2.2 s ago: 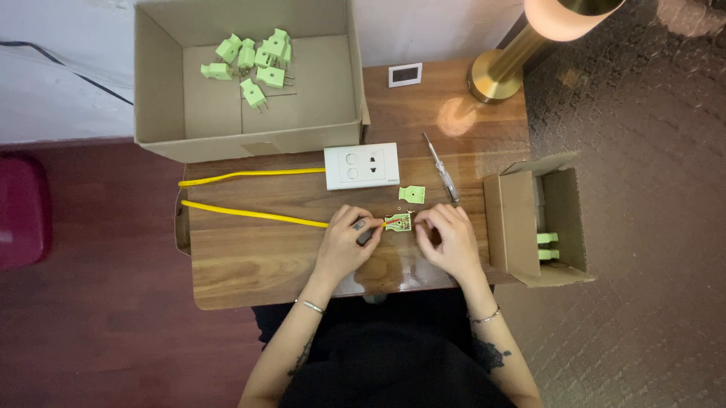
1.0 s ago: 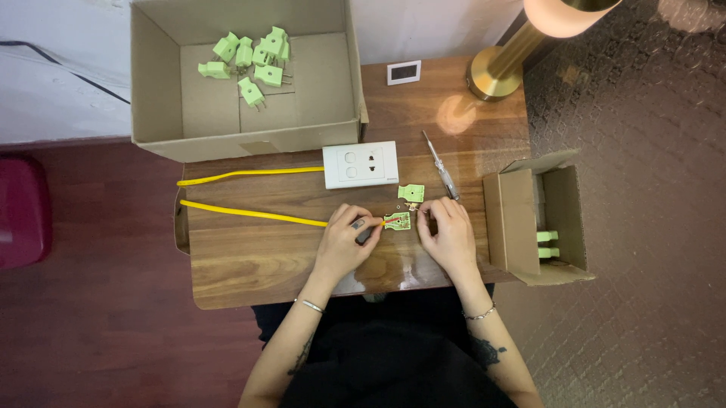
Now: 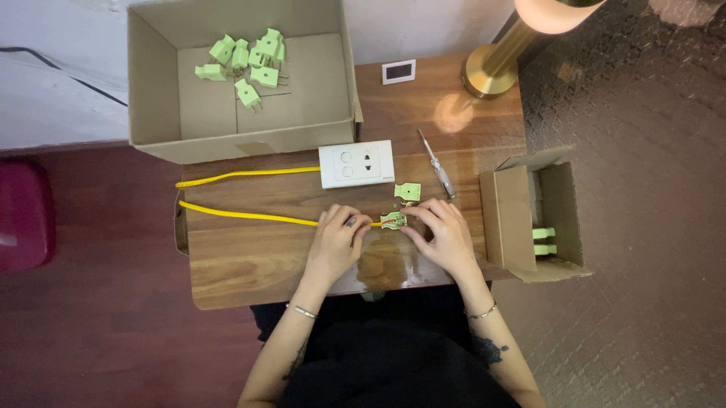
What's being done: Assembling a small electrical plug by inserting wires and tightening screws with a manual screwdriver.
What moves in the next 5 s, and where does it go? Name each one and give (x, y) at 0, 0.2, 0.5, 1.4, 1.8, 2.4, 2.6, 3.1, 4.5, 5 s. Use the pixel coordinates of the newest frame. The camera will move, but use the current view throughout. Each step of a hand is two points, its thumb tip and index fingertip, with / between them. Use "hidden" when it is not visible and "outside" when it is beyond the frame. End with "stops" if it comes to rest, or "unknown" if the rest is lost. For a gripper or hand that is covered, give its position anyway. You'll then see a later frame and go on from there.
brass plug prong: hidden hidden hidden hidden (409, 205) (412, 207) (411, 207) (409, 220) (409, 226) (409, 227)
brass plug prong: (406, 203) (406, 203) (406, 203) (406, 203) (406, 203) (406, 203) (406, 203) (406, 203) (409, 206) (408, 219)
left hand: (367, 228)/(368, 224) (364, 225)/(364, 224) (357, 207)/(359, 207) (349, 199)/(351, 196) (384, 228)/(382, 217) (391, 233)/(390, 217) stops
right hand: (401, 228)/(402, 213) (402, 228)/(403, 213) (402, 229)/(403, 214) (401, 229)/(404, 214) (401, 232)/(403, 217) (417, 214)/(418, 212) (418, 213)/(418, 212) (413, 220)/(412, 220) (416, 210)/(414, 209) (410, 218)/(409, 218)

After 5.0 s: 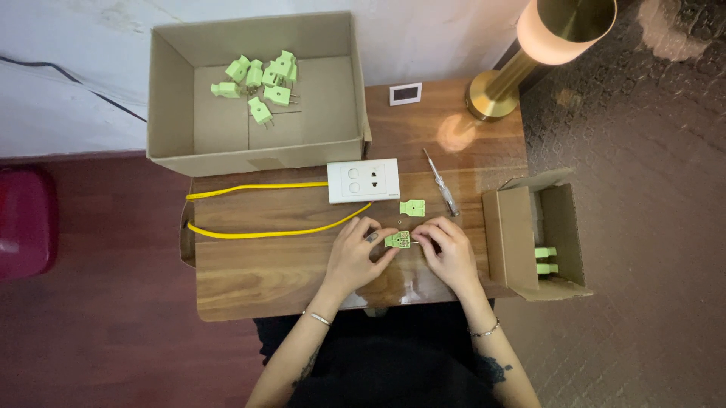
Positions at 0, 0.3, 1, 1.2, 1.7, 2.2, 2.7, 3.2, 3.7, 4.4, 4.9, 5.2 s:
green plug cover half: (413, 207) (413, 207) (411, 208) (413, 212) (416, 214) (417, 213) (415, 222) (399, 237) stops
right hand: (415, 235)/(414, 235) (416, 235)/(414, 235) (415, 222)/(410, 207) (418, 221)/(414, 208) (424, 216)/(420, 206) (419, 224)/(423, 204) (415, 234)/(417, 214) (403, 247)/(402, 229) (401, 249)/(401, 232) (405, 248)/(403, 239) (405, 253)/(405, 243) (403, 250)/(405, 233)

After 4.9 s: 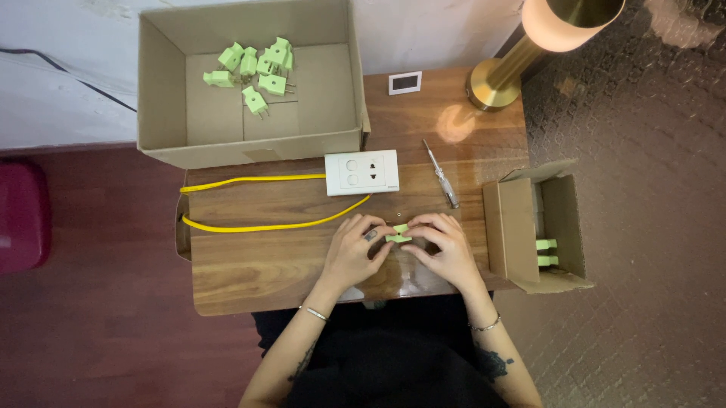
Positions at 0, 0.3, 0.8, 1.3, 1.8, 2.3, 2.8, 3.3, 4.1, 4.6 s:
left hand: (391, 244)/(392, 234) (393, 243)/(392, 232) (395, 233)/(395, 216) (370, 231)/(376, 225) (375, 228)/(374, 225) (373, 228)/(373, 224) (397, 238)/(396, 235) (396, 241)/(396, 234) (394, 247)/(397, 237) (387, 244)/(394, 236)

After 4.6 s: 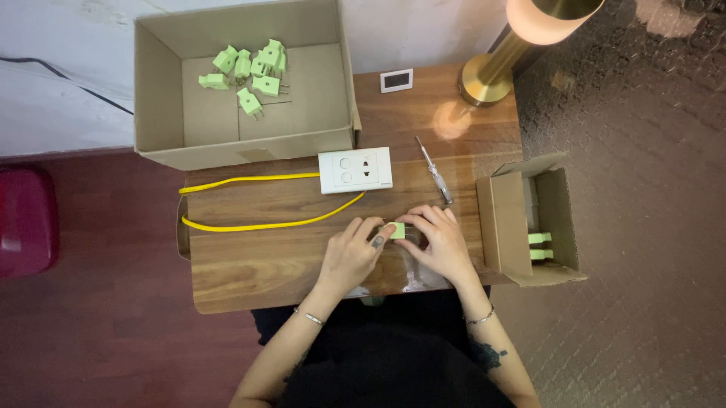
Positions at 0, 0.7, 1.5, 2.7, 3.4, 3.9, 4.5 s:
green plug base half: (395, 230) (375, 211) (382, 214) (389, 217) (380, 210) stops
green plug cover half: (396, 232) (375, 209) (382, 213) (389, 216) (380, 209) stops
clear-handled screwdriver: (433, 171) (433, 171) (433, 171) (433, 171) (441, 204) (422, 235) (417, 234)
left hand: (381, 240)/(388, 232) (375, 221)/(374, 211) (381, 224)/(379, 212) (388, 226)/(387, 216) (379, 221)/(377, 209) stops
right hand: (397, 242)/(398, 222) (394, 226)/(393, 221) (393, 217)/(391, 220) (420, 199)/(423, 192) (442, 210)/(447, 205) (428, 239)/(428, 238) (423, 239)/(422, 237)

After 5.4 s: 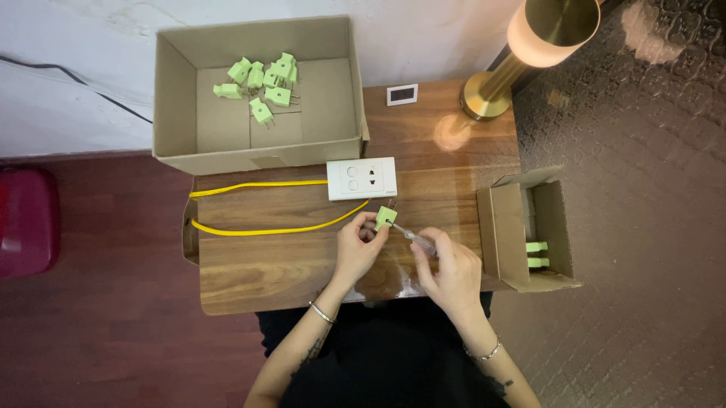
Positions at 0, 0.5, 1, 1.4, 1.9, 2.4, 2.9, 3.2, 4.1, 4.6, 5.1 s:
right hand: (417, 248)/(422, 237) (419, 240)/(420, 230) (420, 238)/(419, 225) (418, 245)/(415, 227) (412, 238)/(414, 222) (415, 240)/(423, 237) (422, 245)/(422, 228) (422, 236)/(421, 224) (414, 235)/(419, 222) (421, 241)/(418, 225) (413, 241)/(418, 230)

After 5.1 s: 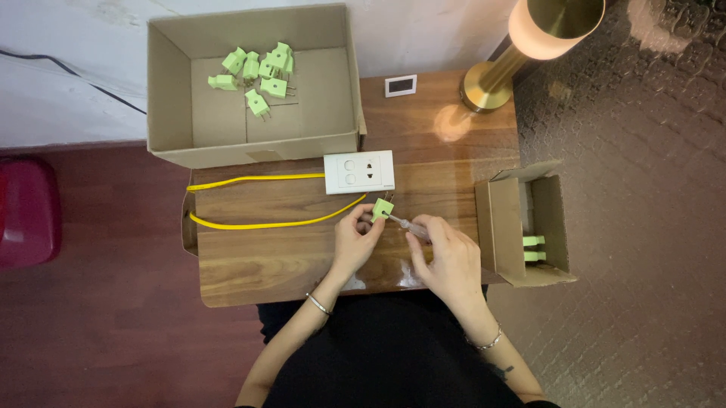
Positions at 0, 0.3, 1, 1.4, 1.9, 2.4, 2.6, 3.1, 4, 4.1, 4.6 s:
clear-handled screwdriver: (413, 228) (411, 228) (413, 229) (412, 229) (412, 228) (410, 230) (410, 229) (410, 230) (442, 223) (448, 216) (431, 191)
right hand: (410, 236)/(415, 226) (412, 235)/(415, 232) (418, 241)/(417, 233) (412, 236)/(416, 233) (410, 237)/(418, 229) (408, 238)/(412, 234) (407, 233)/(414, 232) (404, 229)/(416, 236) (449, 223)/(447, 227) (451, 219)/(454, 219) (431, 204)/(441, 206)

